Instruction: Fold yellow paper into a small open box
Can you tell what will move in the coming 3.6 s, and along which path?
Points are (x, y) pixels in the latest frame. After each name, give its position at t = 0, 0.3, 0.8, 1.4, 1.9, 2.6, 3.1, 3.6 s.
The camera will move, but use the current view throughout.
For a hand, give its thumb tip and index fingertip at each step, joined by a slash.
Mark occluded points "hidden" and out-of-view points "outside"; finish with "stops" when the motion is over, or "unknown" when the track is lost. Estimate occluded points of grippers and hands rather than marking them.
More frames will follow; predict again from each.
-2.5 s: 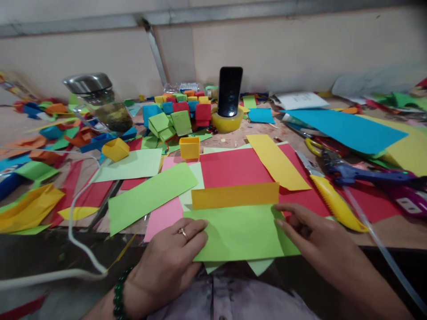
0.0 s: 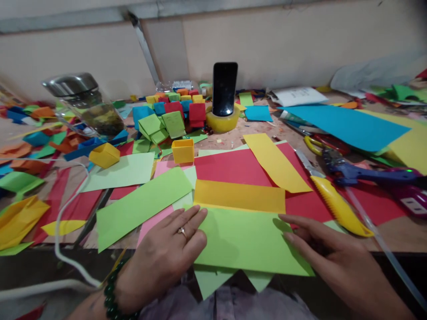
green paper sheet: (244, 239) (246, 239) (245, 235) (243, 233) stops
left hand: (196, 237)/(198, 241) (198, 236)/(200, 241) (201, 232)/(200, 236) (197, 223)/(203, 228) (192, 218)/(204, 224) (198, 231)/(213, 203) (190, 226)/(212, 205) (223, 247)/(223, 212)
right hand: (287, 233)/(279, 220) (293, 236)/(285, 228) (288, 236)/(277, 223) (294, 239)/(278, 227) (292, 240)/(272, 222) (292, 241)/(272, 224) (293, 242)/(273, 226) (293, 241)/(276, 228)

